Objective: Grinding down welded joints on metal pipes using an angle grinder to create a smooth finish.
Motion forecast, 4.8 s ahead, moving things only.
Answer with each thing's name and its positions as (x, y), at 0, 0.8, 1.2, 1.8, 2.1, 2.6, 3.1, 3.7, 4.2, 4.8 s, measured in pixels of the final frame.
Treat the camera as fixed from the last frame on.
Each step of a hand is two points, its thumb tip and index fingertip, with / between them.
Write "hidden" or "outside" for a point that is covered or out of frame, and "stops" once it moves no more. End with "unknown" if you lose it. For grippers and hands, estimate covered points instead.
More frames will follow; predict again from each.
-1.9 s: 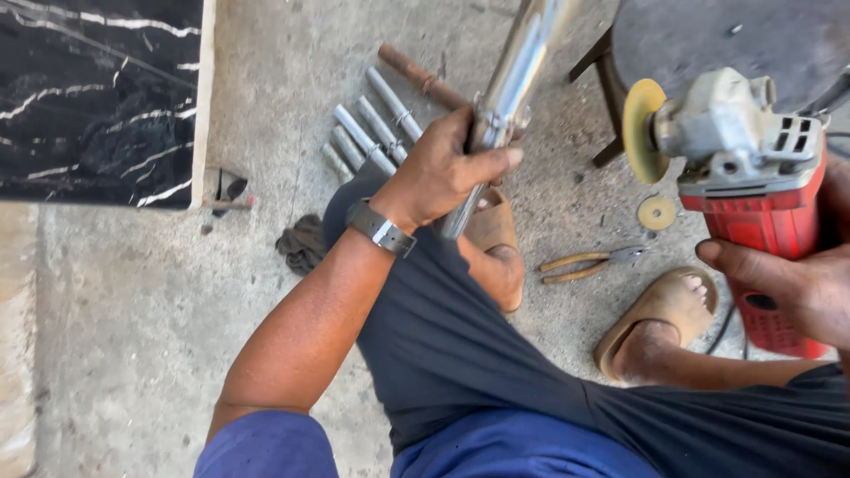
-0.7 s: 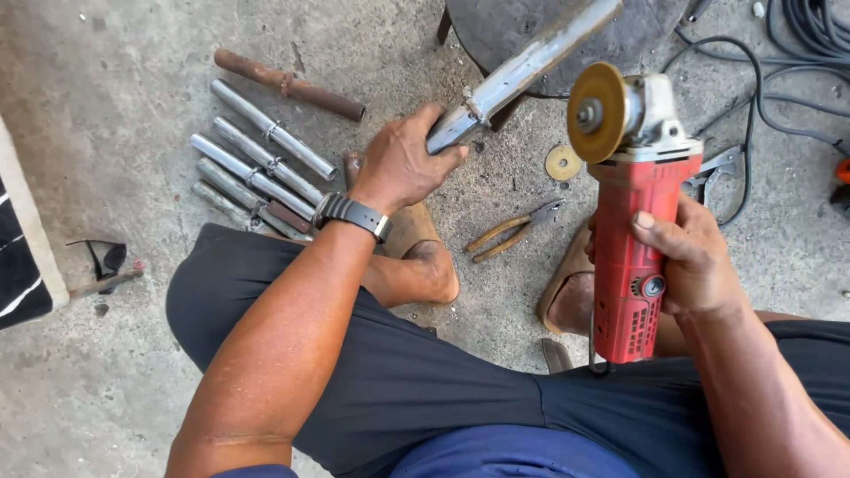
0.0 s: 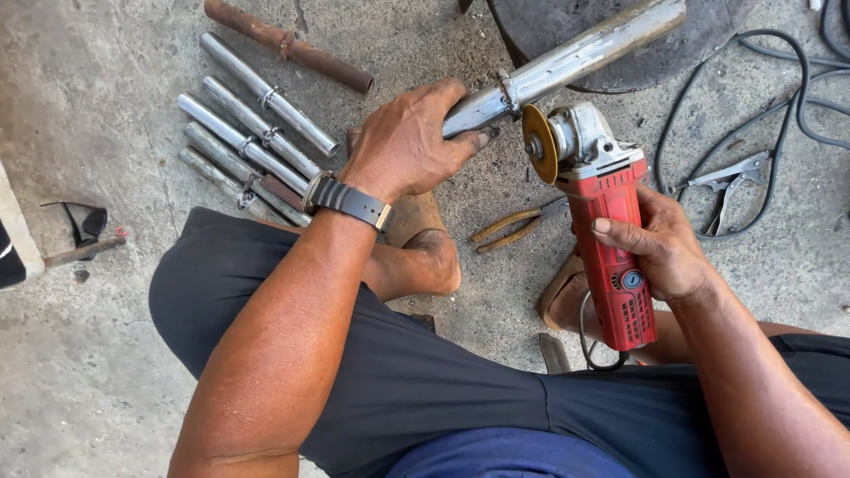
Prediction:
steel pipe with welded ring: (511, 92) (511, 92) (526, 97) (518, 86) (483, 90) (482, 117) (485, 131) (483, 119) (491, 133) (499, 119)
red angle grinder: (606, 223) (632, 207) (635, 210) (634, 224) (623, 235) (617, 251) (637, 229) (619, 253) (624, 248) (630, 249)
left hand: (483, 138)/(465, 112) (493, 139)/(474, 136) (509, 161)/(507, 150) (502, 158)/(484, 112) (501, 159)/(465, 139) (507, 179)/(490, 131) (503, 199)/(481, 177) (506, 188)/(472, 146) (505, 204)/(491, 158) (508, 192)/(487, 141)
right hand: (600, 228)/(599, 206) (613, 222)/(627, 195) (603, 229)/(653, 171) (602, 241)/(656, 172) (586, 270)/(659, 188) (574, 281)/(642, 206) (599, 263)/(659, 178) (578, 293)/(645, 216) (583, 295)/(645, 209) (591, 293)/(658, 207)

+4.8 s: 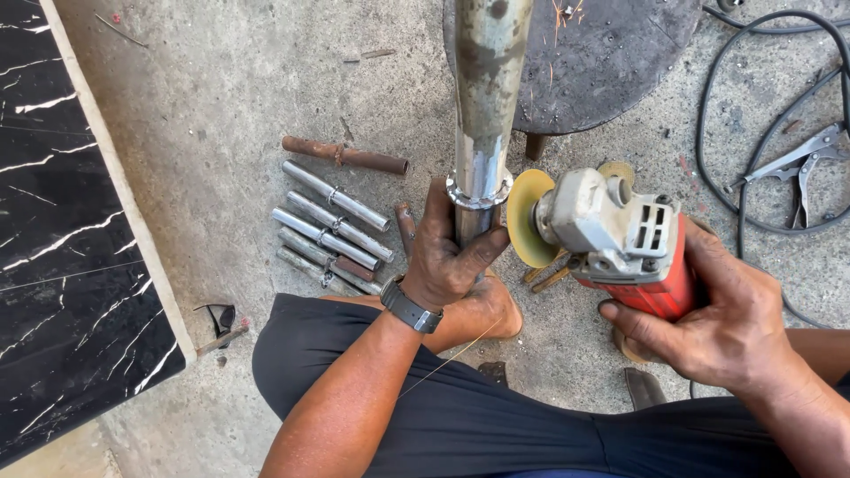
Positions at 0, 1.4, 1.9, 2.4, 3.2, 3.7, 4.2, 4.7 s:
steel pipe with welded ring: (479, 178) (482, 181) (461, 187) (485, 190) (479, 204) (479, 204) (510, 175) (514, 189)
red angle grinder: (637, 263) (639, 268) (655, 261) (641, 265) (637, 269) (640, 270) (845, 166) (710, 93)
left hand: (502, 235)/(476, 197) (480, 241)/(490, 195) (481, 248)/(473, 197) (484, 247)/(491, 197) (477, 264)/(499, 245) (488, 266)/(493, 224) (505, 215)/(506, 205) (511, 225)/(504, 214)
right hand: (610, 312)/(655, 218) (615, 319)/(655, 219) (629, 303)/(662, 214) (616, 315)/(646, 222) (617, 318)/(628, 233) (621, 316)/(638, 221) (775, 198)/outside (697, 151)/outside

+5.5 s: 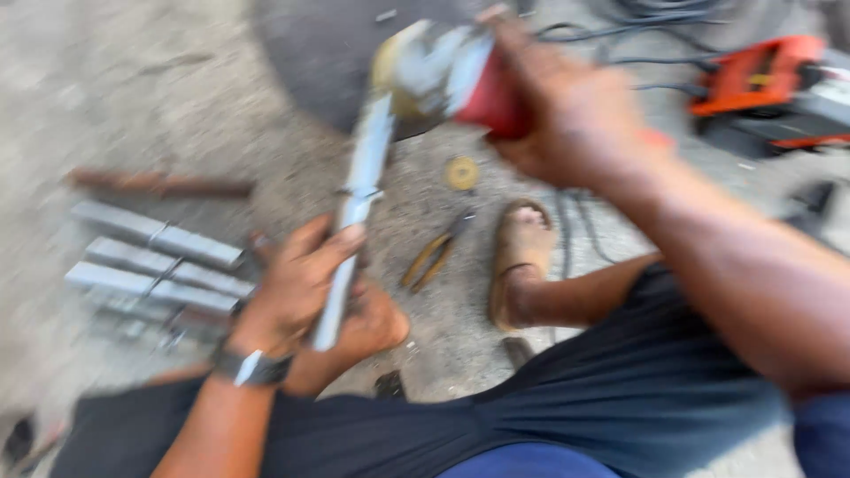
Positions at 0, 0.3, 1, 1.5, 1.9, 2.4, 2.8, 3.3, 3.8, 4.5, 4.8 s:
steel pipe with welded ring: (360, 193) (344, 193) (339, 199) (336, 199) (350, 194) (351, 199) (350, 202) (343, 203) (350, 207) (395, 191) (397, 191)
red angle grinder: (494, 90) (479, 91) (459, 127) (453, 120) (484, 78) (483, 73) (483, 70) (473, 81) (476, 64) (563, 256) (592, 216)
left hand: (357, 232)/(355, 246) (335, 228)/(345, 241) (333, 230)/(343, 243) (329, 232)/(340, 245) (342, 229)/(350, 239) (354, 237)/(349, 250) (353, 241)/(342, 249) (347, 239)/(344, 254) (354, 243)/(351, 257) (405, 220)/(408, 220) (425, 223)/(417, 223)
right hand: (495, 142)/(489, 26) (474, 122)/(468, 16) (464, 150)/(449, 51) (465, 144)/(442, 44) (489, 124)/(486, 43) unknown

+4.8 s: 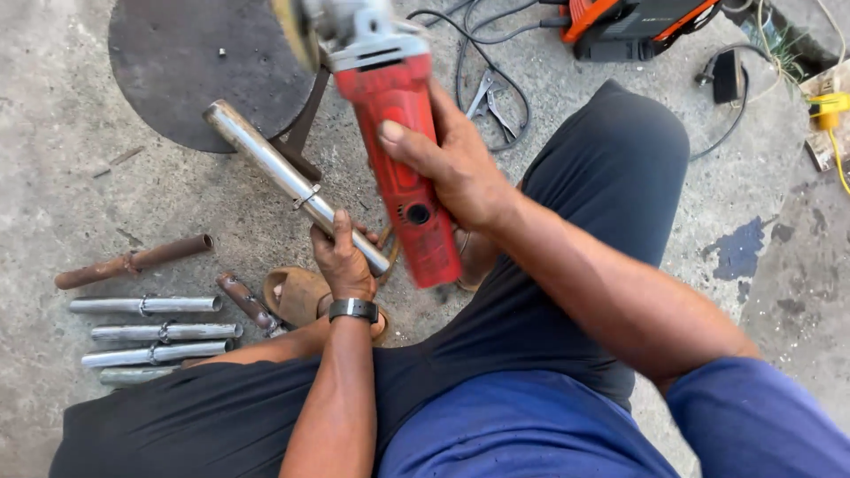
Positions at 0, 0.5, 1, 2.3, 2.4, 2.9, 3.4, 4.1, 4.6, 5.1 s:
steel pipe with welded ring: (305, 195) (296, 198) (296, 195) (288, 210) (292, 212) (303, 170) (334, 191) (338, 194) (340, 189) (281, 215)
red angle grinder: (393, 133) (343, 178) (364, 164) (348, 163) (347, 177) (365, 204) (351, 161) (354, 186) (349, 171) (329, 184)
left hand: (339, 213)/(337, 218) (344, 211)/(332, 208) (345, 212)/(331, 204) (382, 230)/(370, 225) (388, 220)/(375, 217) (377, 225)/(367, 220) (368, 210)/(360, 214) (368, 208)/(359, 216) (369, 207)/(360, 217) (365, 232)/(345, 218)
right hand: (384, 143)/(393, 83) (331, 207)/(343, 149) (350, 185)/(353, 156) (337, 206)/(360, 137) (336, 216)/(362, 147) (364, 247)/(365, 161) (353, 206)/(353, 123) (360, 224)/(353, 137) (353, 212)/(350, 125) (336, 230)/(346, 156)

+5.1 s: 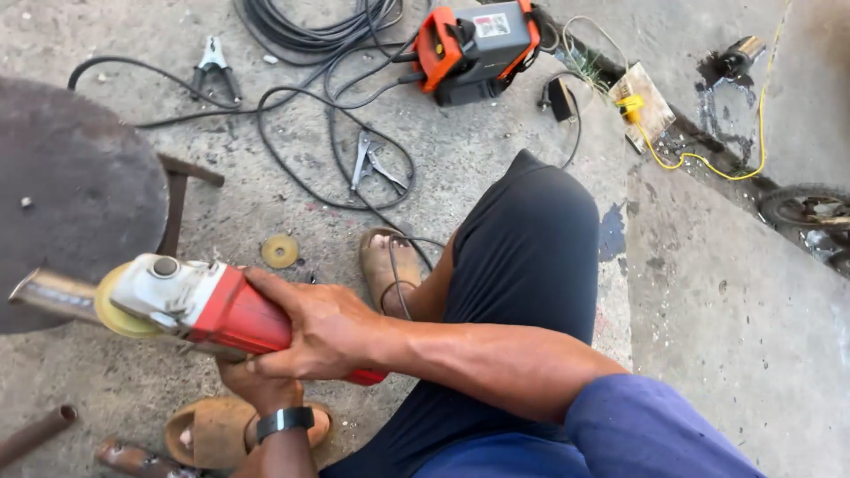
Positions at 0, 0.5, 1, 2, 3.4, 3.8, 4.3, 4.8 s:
steel pipe with welded ring: (179, 340) (189, 329) (225, 293) (240, 286) (239, 285) (245, 285) stops
red angle grinder: (232, 313) (256, 289) (304, 303) (239, 267) (218, 259) (232, 267) (237, 276) (221, 276)
left hand: (286, 326)/(259, 317) (262, 323)/(237, 319) (296, 296)/(272, 295) (280, 293)/(268, 303) (287, 294)/(276, 291) (286, 294)/(276, 296) (293, 296)/(279, 285) (295, 293)/(287, 287)
right hand: (255, 366)/(245, 271) (269, 339)/(270, 250) (305, 349)/(297, 260) (259, 317)/(228, 220) (231, 306)/(204, 216) (248, 314)/(217, 220) (252, 322)/(230, 239) (242, 323)/(206, 228)

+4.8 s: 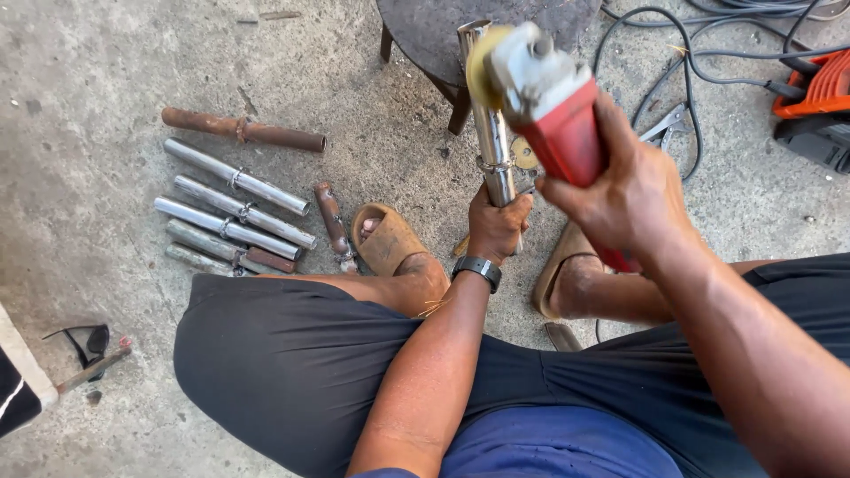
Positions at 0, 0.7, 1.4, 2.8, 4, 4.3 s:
steel pipe with welded ring: (495, 159) (497, 164) (494, 169) (494, 168) (480, 148) (489, 163)
red angle grinder: (564, 139) (575, 180) (562, 200) (573, 216) (665, 137) (678, 121)
left hand: (530, 195)/(521, 185) (531, 199)/(526, 198) (533, 205)/(531, 203) (530, 209)/(526, 207) (512, 185)/(502, 180) (531, 237)/(506, 185)
right hand: (548, 190)/(587, 90) (557, 216)/(590, 120) (548, 239)/(577, 156) (554, 249)/(582, 162) (674, 173)/(645, 107) (692, 123)/(662, 94)

